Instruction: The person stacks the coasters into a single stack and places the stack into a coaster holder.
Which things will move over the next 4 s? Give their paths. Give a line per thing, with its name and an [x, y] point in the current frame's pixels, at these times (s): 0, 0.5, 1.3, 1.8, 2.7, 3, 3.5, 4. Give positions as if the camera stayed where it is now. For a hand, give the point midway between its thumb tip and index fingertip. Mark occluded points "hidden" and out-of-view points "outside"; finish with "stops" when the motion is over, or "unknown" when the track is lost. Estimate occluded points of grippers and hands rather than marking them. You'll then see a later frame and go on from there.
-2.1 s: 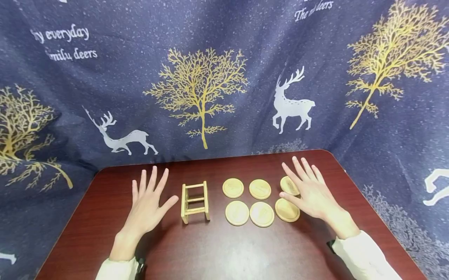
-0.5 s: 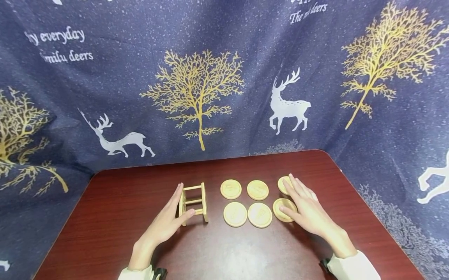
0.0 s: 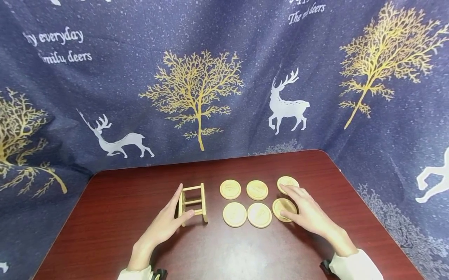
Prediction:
right hand: [280, 200] [279, 207] [280, 211] [279, 211] [279, 208] [278, 208] [275, 209] [270, 209]

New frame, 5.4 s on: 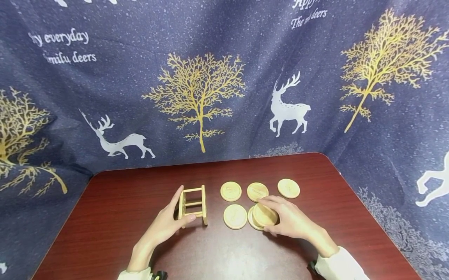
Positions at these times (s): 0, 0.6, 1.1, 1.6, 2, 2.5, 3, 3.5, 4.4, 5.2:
right hand: [260, 215] [257, 216] [256, 217] [255, 217] [255, 217] [257, 216] [257, 217] [255, 216] [247, 217] [238, 217]

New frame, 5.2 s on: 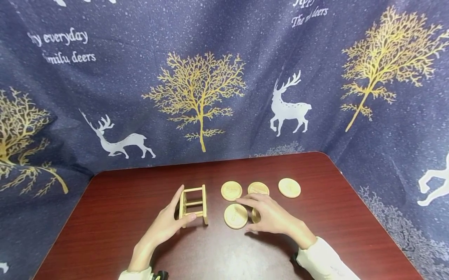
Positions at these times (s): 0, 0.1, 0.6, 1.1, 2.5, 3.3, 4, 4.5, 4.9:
round wooden coaster: [236, 216] [236, 216] [236, 216] [236, 216] [237, 217] [238, 216] [240, 214] [243, 214] [245, 214]
right hand: [239, 217] [237, 217] [233, 217] [230, 217] [232, 221] [232, 219] [235, 216] [238, 217] [240, 217]

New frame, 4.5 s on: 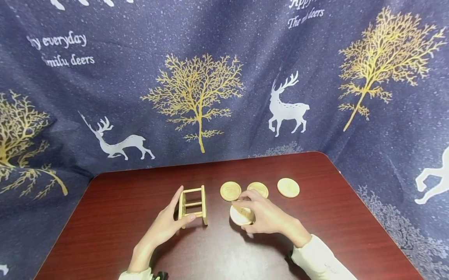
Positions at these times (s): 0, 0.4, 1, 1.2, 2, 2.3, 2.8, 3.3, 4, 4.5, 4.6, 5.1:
round wooden coaster: [242, 214] [244, 214] [248, 213] [250, 212] [257, 212] [258, 212] [260, 212] [262, 212] stops
right hand: [237, 217] [239, 217] [244, 215] [245, 214] [251, 213] [252, 214] [256, 214] [258, 214] stops

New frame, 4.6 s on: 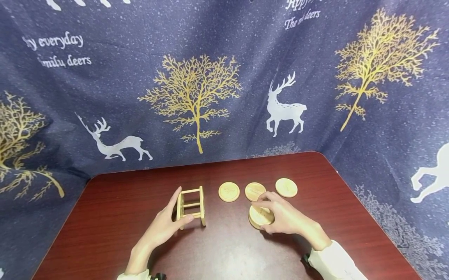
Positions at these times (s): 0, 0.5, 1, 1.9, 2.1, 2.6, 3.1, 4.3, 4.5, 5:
right hand: [256, 217] [256, 218] [257, 216] [261, 200] [262, 199] [267, 197] [271, 194] [278, 188] stops

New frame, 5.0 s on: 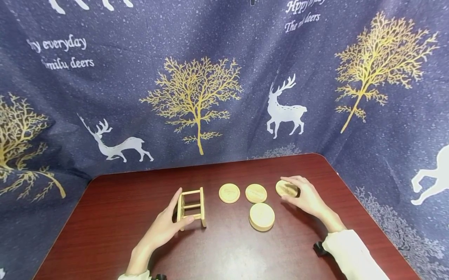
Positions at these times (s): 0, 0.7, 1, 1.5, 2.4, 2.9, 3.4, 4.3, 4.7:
right hand: [281, 188] [282, 188] [281, 188] [282, 189] [282, 193] [282, 194] [282, 194] [280, 197] [278, 199]

